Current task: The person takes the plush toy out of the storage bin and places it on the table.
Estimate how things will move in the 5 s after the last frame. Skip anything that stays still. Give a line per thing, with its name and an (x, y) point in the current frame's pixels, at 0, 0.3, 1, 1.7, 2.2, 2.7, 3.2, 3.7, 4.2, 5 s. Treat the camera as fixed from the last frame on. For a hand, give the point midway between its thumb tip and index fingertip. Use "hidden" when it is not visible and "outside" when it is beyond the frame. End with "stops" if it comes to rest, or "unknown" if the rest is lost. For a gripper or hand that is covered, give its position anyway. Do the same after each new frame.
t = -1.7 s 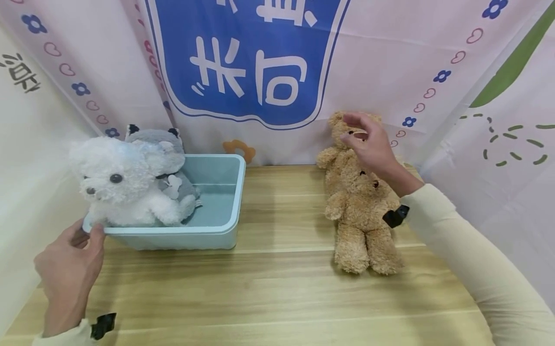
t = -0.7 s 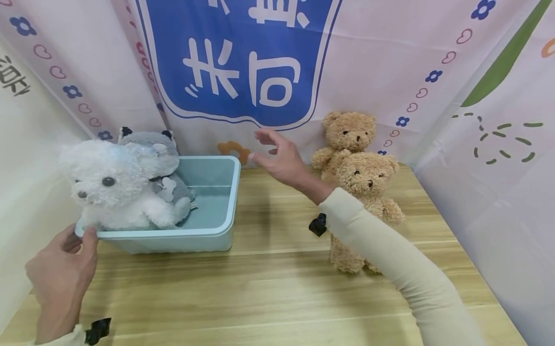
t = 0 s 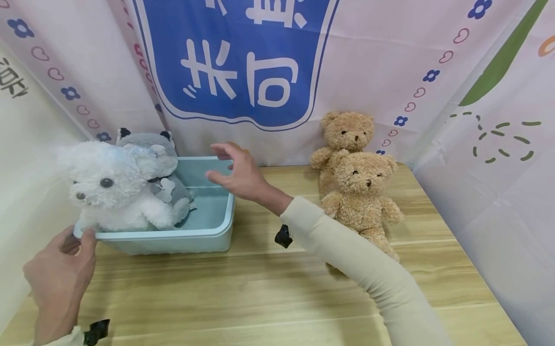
white teddy bear: (113, 192) (113, 192) (113, 192) (113, 192) (113, 192) (107, 193) (109, 195) (110, 194) (112, 188) (141, 153)
right hand: (202, 160) (190, 164) (155, 162) (126, 167) (118, 167) (113, 168) (120, 177) (123, 175) (123, 166) (158, 117)

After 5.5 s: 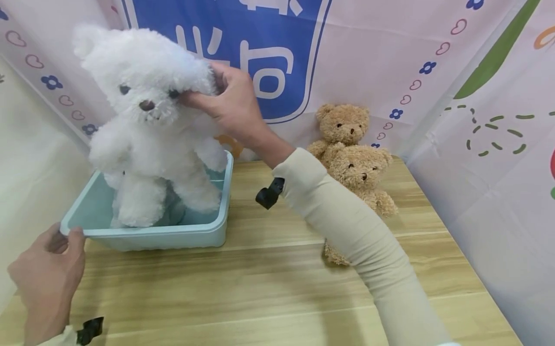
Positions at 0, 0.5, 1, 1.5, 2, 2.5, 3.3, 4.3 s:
white teddy bear: (154, 127) (191, 98) (243, 91) (266, 105) (286, 107) (291, 121) (282, 142) (281, 150)
right hand: (177, 86) (224, 58) (269, 58) (290, 75) (307, 77) (305, 93) (289, 113) (285, 126)

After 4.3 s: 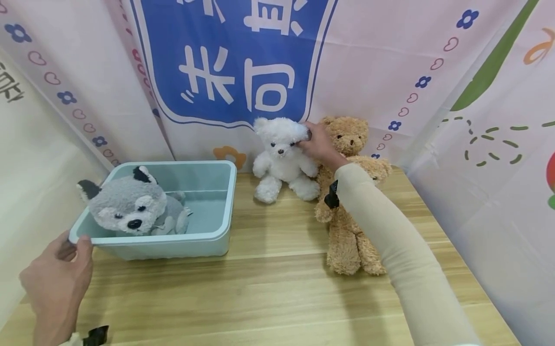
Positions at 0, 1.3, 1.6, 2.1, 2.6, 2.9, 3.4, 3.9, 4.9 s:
grey and white husky plush: (138, 208) (138, 208) (138, 208) (138, 208) (138, 208) (138, 208) (138, 208) (121, 209) (135, 214)
right hand: (287, 137) (286, 123) (268, 117) (215, 140) (187, 154) (165, 163) (124, 189) (114, 202) (130, 204)

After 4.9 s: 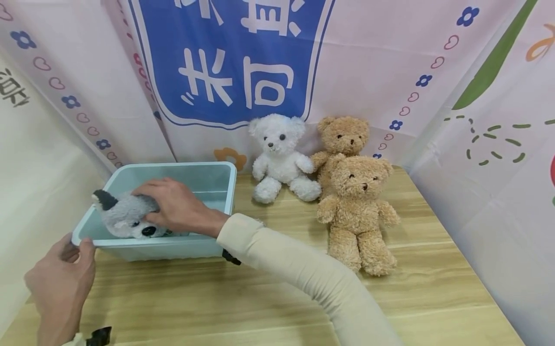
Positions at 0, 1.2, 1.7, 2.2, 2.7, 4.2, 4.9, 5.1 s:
grey and white husky plush: (134, 215) (148, 178) (167, 143) (191, 126) (241, 125) (286, 191) (291, 205) (291, 206)
right hand: (131, 205) (147, 148) (169, 108) (196, 91) (246, 89) (288, 165) (291, 182) (292, 183)

